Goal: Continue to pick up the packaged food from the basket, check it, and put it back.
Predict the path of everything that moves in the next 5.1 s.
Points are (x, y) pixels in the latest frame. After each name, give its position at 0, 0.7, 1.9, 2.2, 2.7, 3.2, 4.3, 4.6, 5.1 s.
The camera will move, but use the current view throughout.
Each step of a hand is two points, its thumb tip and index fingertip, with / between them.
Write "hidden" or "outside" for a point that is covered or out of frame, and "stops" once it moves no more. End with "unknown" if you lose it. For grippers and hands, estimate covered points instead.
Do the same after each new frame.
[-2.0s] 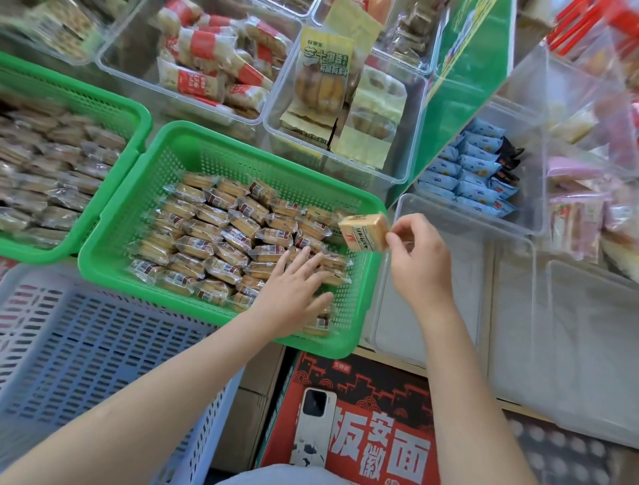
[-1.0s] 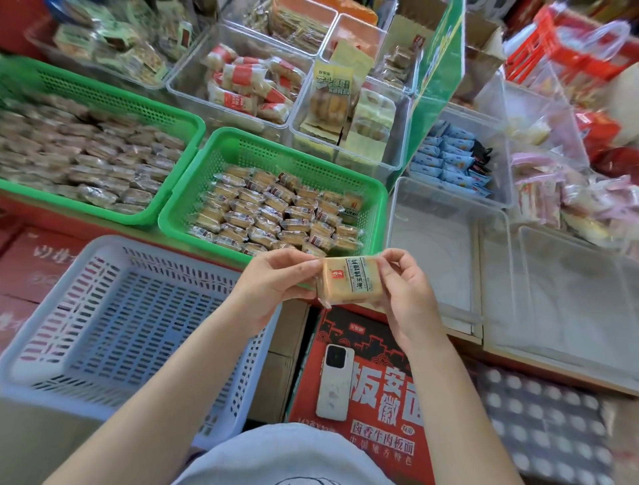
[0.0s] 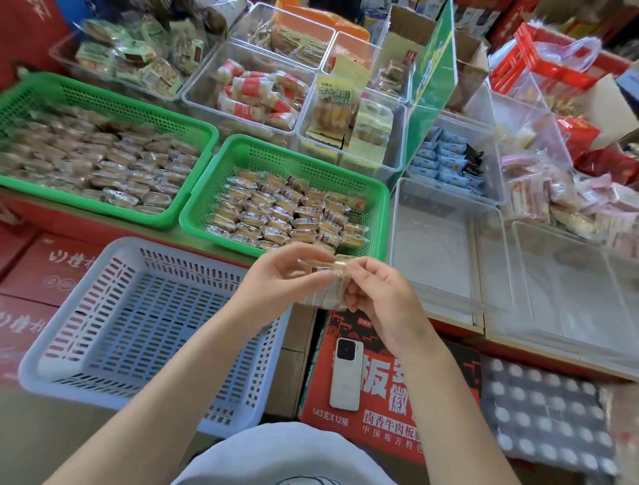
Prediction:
wrapped toasted bun slice packet: (327, 283) (331, 289) (375, 198) (355, 213) (356, 219) stops
wrapped toasted bun slice packet: (354, 203) (354, 203) (354, 203) (354, 203) (352, 201) (351, 204) (352, 208) (352, 209) (382, 174)
left hand: (332, 274)/(334, 260) (330, 254)/(332, 260) (334, 246)/(327, 234) (338, 246)/(327, 231) (335, 250)/(324, 233) (335, 249)/(324, 233) (333, 248)/(325, 229) stops
right hand: (350, 266)/(338, 279) (346, 259)/(346, 264) (387, 208)/(385, 197) (372, 216)/(361, 207) (362, 198)/(359, 192) (366, 203)/(358, 190) (362, 196)/(361, 196) (362, 195)/(362, 196) (396, 173)/(394, 174)

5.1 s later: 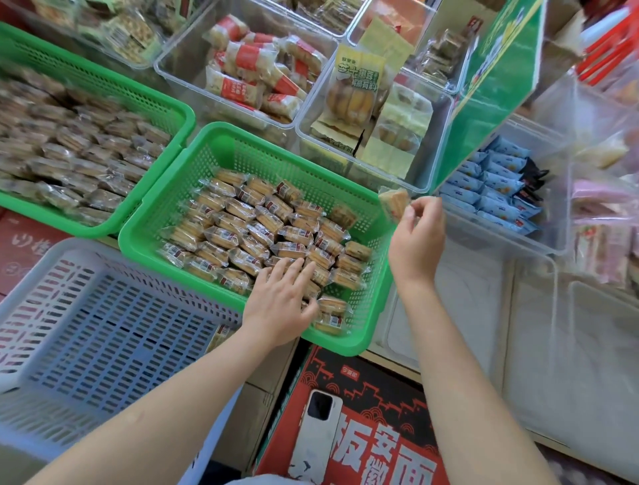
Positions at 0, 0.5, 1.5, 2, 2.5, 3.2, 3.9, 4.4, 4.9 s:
wrapped toasted bun slice packet: (395, 204) (319, 367) outside (238, 427) (245, 387) (334, 287) (359, 246) (360, 232) (363, 239)
wrapped toasted bun slice packet: (332, 305) (332, 305) (332, 305) (332, 305) (332, 305) (332, 305) (332, 305) (332, 305) (318, 307)
left hand: (316, 295)/(312, 259) (292, 337)/(313, 321) outside/(220, 433) (208, 410)/(210, 414) (203, 375)/(216, 375) (300, 272)/(301, 259) (304, 245)/(312, 241) (292, 293)/(287, 276) (273, 296)/(269, 299)
right hand: (414, 209)/(411, 211) (366, 358)/(362, 351) (340, 457)/(306, 432) (318, 428)/(318, 402) (295, 376)/(288, 383) (380, 281)/(365, 294) (361, 251)/(372, 243) (368, 238)/(366, 232) (304, 310)/(308, 310)

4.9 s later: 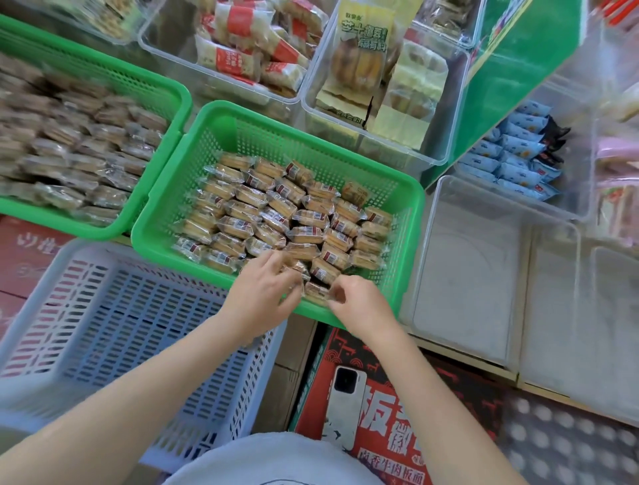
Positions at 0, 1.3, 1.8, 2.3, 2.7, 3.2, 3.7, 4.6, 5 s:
wrapped toasted bun slice packet: (339, 291) (318, 366) (299, 464) (316, 455) (339, 427) (343, 424) (358, 388) (331, 320) (344, 278)
left hand: (296, 285)/(291, 287) (292, 375)/(300, 338) (264, 462)/(297, 404) (281, 412)/(299, 384) (293, 422)/(294, 426) (288, 424)/(290, 420) (309, 427)/(318, 408) (297, 299)/(300, 310) (301, 286)/(307, 270)
right hand: (328, 296)/(331, 295) (364, 351)/(348, 332) outside/(334, 409) (377, 474)/(371, 445) (401, 387)/(388, 395) (393, 380)/(388, 386) (396, 374)/(391, 356) (362, 320)/(365, 326) (357, 277)/(364, 273)

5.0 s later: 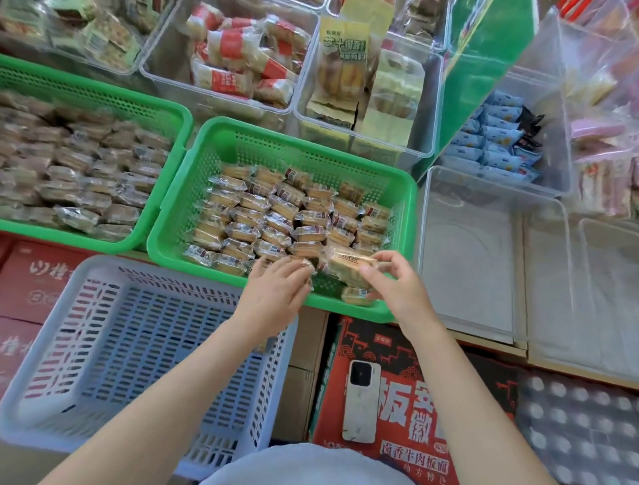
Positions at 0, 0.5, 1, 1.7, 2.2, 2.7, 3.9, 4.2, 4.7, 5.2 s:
wrapped toasted bun slice packet: (349, 265) hidden hidden hidden hidden hidden hidden hidden (358, 276) (358, 276)
wrapped toasted bun slice packet: (331, 266) (331, 266) (330, 266) (364, 255) (365, 332) (368, 394) (355, 343) (345, 313) (340, 256) (336, 269)
left hand: (309, 278)/(314, 264) (308, 283)/(302, 275) (329, 293)/(329, 275) (322, 261)/(322, 247) (335, 328)/(340, 316) (317, 366)/(332, 350) (321, 376)/(316, 361) (311, 326)/(308, 326) (312, 284)/(309, 262) (312, 284)/(305, 272)
right hand: (361, 263)/(368, 259) (341, 281)/(332, 280) (333, 270)/(341, 264) (397, 253)/(396, 257) (402, 303)/(377, 313) (426, 397)/(393, 408) (391, 326)/(379, 330) (381, 296)/(359, 304) (379, 265)/(370, 257) (344, 281)/(338, 255)

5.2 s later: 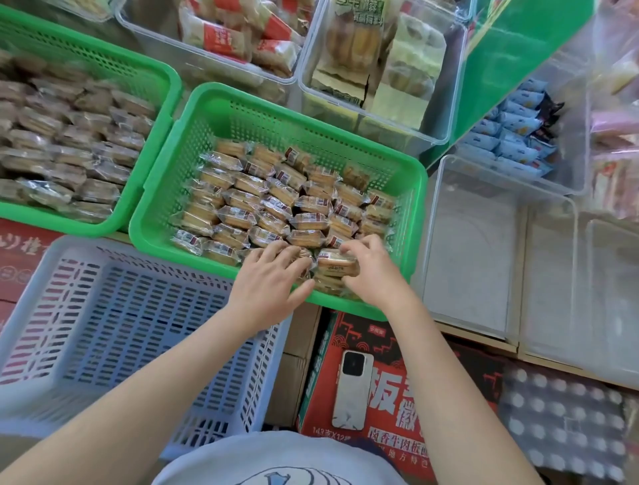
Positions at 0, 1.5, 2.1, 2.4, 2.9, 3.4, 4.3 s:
wrapped toasted bun slice packet: (338, 241) (335, 247) (369, 219) (359, 269) (382, 407) (405, 470) (330, 363)
left hand: (312, 279)/(303, 264) (335, 283)/(330, 253) (331, 277)/(327, 256) (334, 257)/(346, 241) (334, 381)/(372, 367) outside/(394, 451) (311, 395)/(302, 321)
right hand: (345, 276)/(340, 247) (347, 243)/(349, 240) (407, 222)/(403, 224) (401, 264)/(395, 266) (437, 373)/(402, 381) (452, 421)/(418, 412) (378, 365)/(376, 350)

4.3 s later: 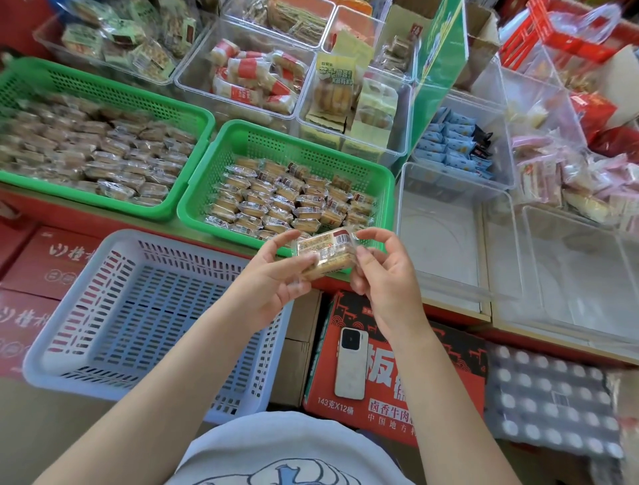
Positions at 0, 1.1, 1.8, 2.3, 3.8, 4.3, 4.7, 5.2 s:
wrapped toasted bun slice packet: (326, 252) (340, 229) (328, 230) (329, 231) (329, 231) (329, 231) (329, 231) hidden
wrapped toasted bun slice packet: hidden hidden (359, 224) hidden (337, 218) (351, 205) (368, 209) (343, 233)
left hand: (315, 261)/(307, 234) (326, 219)/(324, 211) (313, 235)/(305, 232) (325, 237)/(323, 221) (320, 239)/(322, 221) (319, 241)/(324, 222) (321, 227)/(324, 211) (321, 219)/(321, 217)
right hand: (358, 248)/(356, 238) (348, 222)/(354, 215) (334, 239)/(331, 229) (336, 218)/(338, 209) (353, 207)/(352, 211) (369, 204)/(368, 202) (390, 216)/(387, 212) (370, 226)/(368, 229)

